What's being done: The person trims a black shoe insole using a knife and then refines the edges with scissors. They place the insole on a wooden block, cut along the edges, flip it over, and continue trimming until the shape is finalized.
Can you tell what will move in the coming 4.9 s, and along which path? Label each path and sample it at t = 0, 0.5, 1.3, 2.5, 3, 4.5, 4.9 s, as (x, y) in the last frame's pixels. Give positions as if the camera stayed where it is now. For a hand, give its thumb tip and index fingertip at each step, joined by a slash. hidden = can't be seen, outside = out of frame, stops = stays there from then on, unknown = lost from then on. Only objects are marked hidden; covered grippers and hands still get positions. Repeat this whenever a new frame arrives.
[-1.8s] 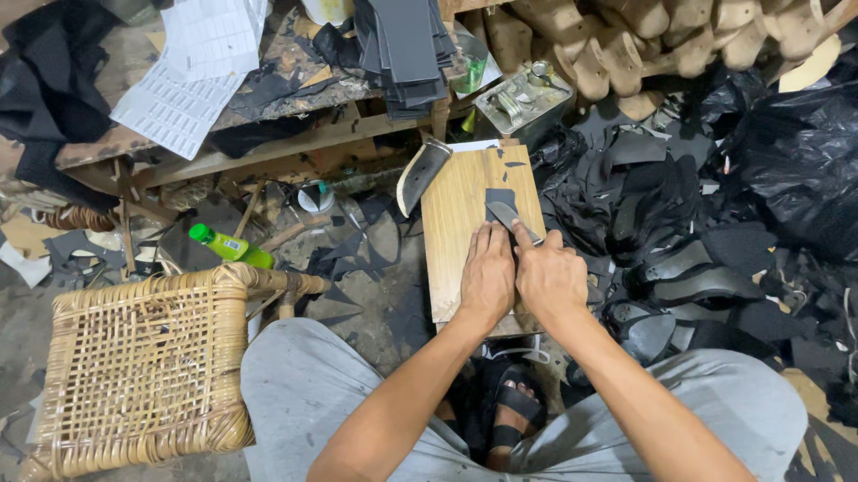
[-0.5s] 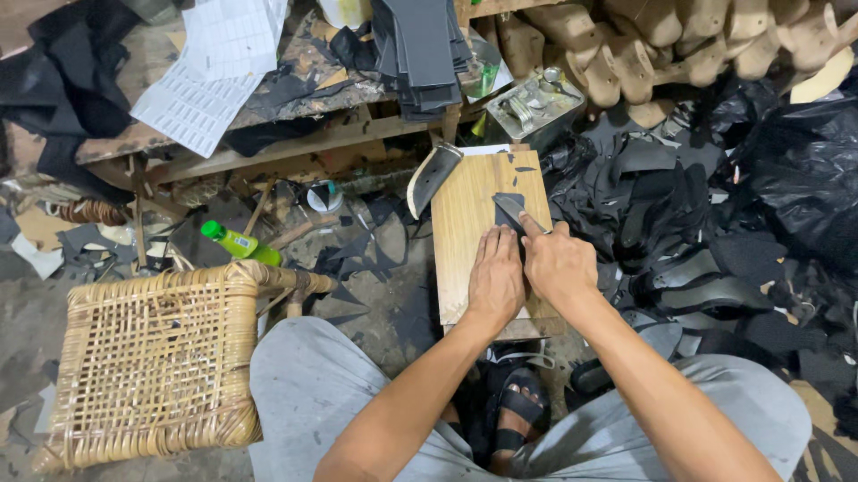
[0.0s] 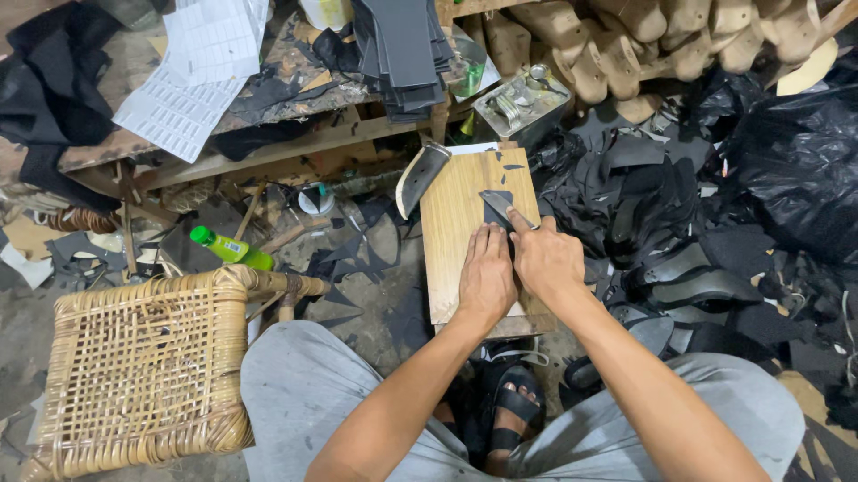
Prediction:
flat black insole: (497, 216) (496, 215) (499, 266) (500, 272) (487, 263) (510, 240) (504, 208)
knife with dark handle: (515, 217) (511, 215) (524, 209) (525, 210) (539, 207) (499, 201) (499, 201)
left hand: (508, 264)/(500, 229) (509, 266)/(502, 227) (500, 244)/(475, 202) (461, 195)/(464, 201) (486, 218)/(486, 215) (495, 235)/(497, 221) (460, 200)/(464, 187)
right hand: (515, 236)/(513, 209) (511, 229)/(510, 202) (503, 236)/(540, 193) (498, 234)/(526, 200) (514, 228)/(535, 204) (546, 199)/(541, 216) (568, 223)/(561, 217)

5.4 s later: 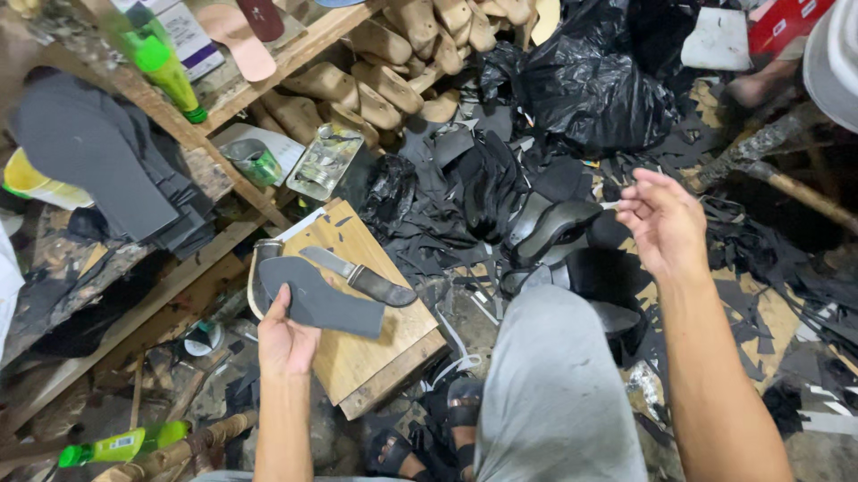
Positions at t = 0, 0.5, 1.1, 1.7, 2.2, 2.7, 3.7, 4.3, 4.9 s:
flat black insole: (319, 297) (343, 287) (346, 280) (350, 265) (369, 297) (524, 312) (549, 339) (550, 343) (561, 321)
black molded shoe sole with pointed toe: hidden hidden (478, 203) (473, 170) (516, 187) (467, 217) (546, 342) (551, 351) (540, 335)
left hand: (285, 291)/(293, 275) (324, 270)/(324, 253) (327, 261)/(328, 245) (301, 249)/(344, 230) (345, 253)/(364, 245) (487, 273)/(487, 256) (538, 302)/(525, 265) (543, 308)/(533, 270) (577, 306)/(548, 232)
right hand: (637, 187)/(630, 174) (564, 221)/(570, 210) (505, 212)/(505, 198) (462, 203)/(473, 183) (538, 210)/(519, 201) (532, 396)/(558, 296) (536, 393)/(570, 345) (536, 392)/(571, 346) (556, 383)/(581, 316)

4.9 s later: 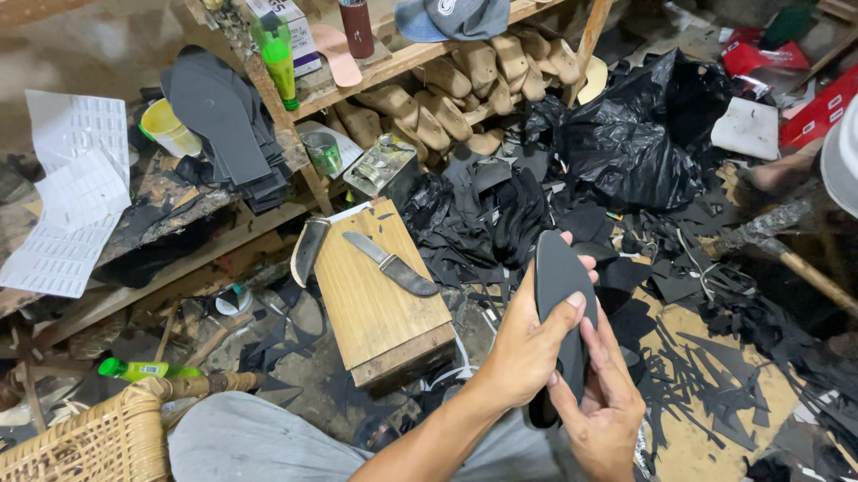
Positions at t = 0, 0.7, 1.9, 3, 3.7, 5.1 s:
flat black insole: (564, 315) (541, 323) (511, 297) (496, 307) (487, 299) (470, 302)
black molded shoe sole with pointed toe: (544, 328) (540, 339) (514, 316) (509, 345) (499, 325) (489, 299)
left hand: (579, 296)/(566, 237) (542, 311)/(544, 244) (498, 270)/(469, 232) (472, 275)/(475, 226) (466, 269)/(459, 230) (443, 284)/(474, 273)
right hand: (551, 375)/(582, 318) (522, 374)/(560, 346) (527, 353)/(540, 319) (520, 358)/(523, 340) (510, 352)/(520, 325) (520, 357)/(519, 329)

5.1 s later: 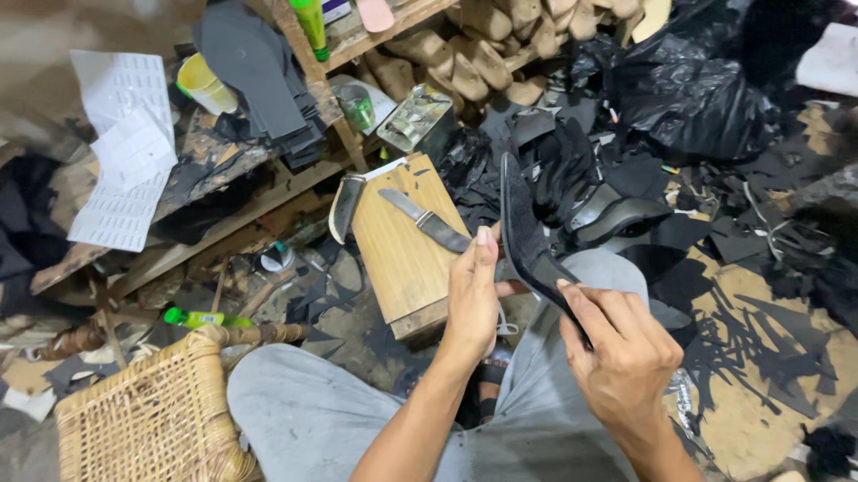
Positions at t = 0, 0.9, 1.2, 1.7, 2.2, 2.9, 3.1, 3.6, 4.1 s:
flat black insole: (513, 254) (525, 277) (519, 279) (534, 273) (529, 277) (524, 282) (513, 278) (486, 268) (494, 277)
black molded shoe sole with pointed toe: (534, 252) (498, 277) (495, 276) (507, 272) (508, 279) (497, 285) (498, 281) (514, 270) (511, 277)
left hand: (485, 236)/(517, 225) (488, 260)/(483, 223) (486, 262)/(483, 221) (498, 250)/(495, 215) (498, 255)/(491, 216) (491, 264)/(486, 227) (492, 265)/(486, 227) (461, 252)/(500, 236) (476, 253)/(492, 226)
right hand: (566, 312)/(567, 282) (529, 345)/(538, 322) (523, 349)/(533, 322) (538, 335)/(536, 315) (535, 343)/(532, 325) (519, 353)/(529, 331) (508, 355)/(541, 304) (522, 346)/(528, 295) (527, 341)/(526, 291)

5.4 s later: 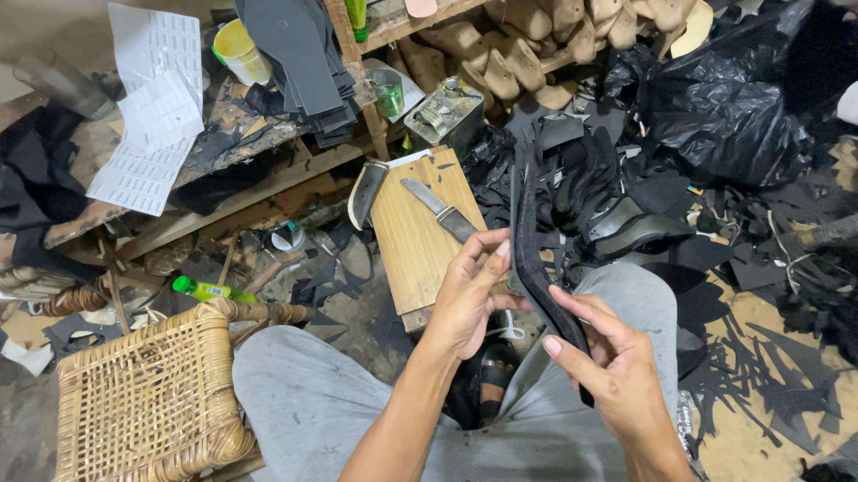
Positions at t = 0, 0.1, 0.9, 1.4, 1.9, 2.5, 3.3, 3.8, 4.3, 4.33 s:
flat black insole: (517, 274) (515, 275) (532, 267) (544, 263) (549, 263) (548, 221) (469, 216) (374, 256) (382, 256) (382, 256)
black molded shoe sole with pointed toe: (536, 278) (537, 279) (540, 266) (535, 266) (540, 265) (533, 262) (494, 267) (403, 231) stops
left hand: (502, 249)/(515, 236) (502, 249)/(513, 235) (517, 265)/(517, 235) (508, 263)/(511, 231) (510, 262)/(510, 232) (515, 264)/(506, 220) (465, 250)/(483, 227) (364, 252)/(364, 238) (381, 256)/(376, 241) (382, 257)/(378, 241)
right hand: (547, 345)/(551, 292) (548, 344)/(551, 291) (528, 353)/(570, 288) (543, 348)/(551, 330) (542, 347)/(547, 331) (544, 343)/(542, 324) (488, 353)/(515, 295) (435, 280)/(447, 238) (459, 250)/(462, 222) (461, 248)/(463, 220)

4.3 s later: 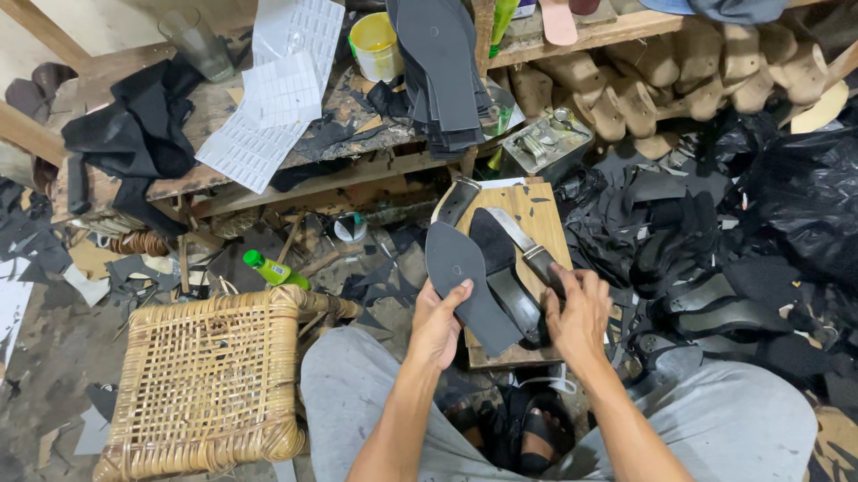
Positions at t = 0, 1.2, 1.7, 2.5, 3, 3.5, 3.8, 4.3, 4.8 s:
flat black insole: (466, 284) (439, 225) (426, 229) (483, 257) (604, 307) (602, 319) (600, 320) (607, 346) (609, 350)
red-handled scissors: hidden hidden hidden (592, 304) (639, 448) (643, 444) (642, 448) (649, 469) (650, 473)
left hand: (468, 286)/(463, 266) (450, 245)/(442, 219) (437, 242)/(432, 224) (496, 286)/(484, 253) (614, 348)/(608, 303) (617, 357)/(609, 313) (614, 358)/(602, 316) (623, 365)/(619, 341) (625, 365)/(619, 343)

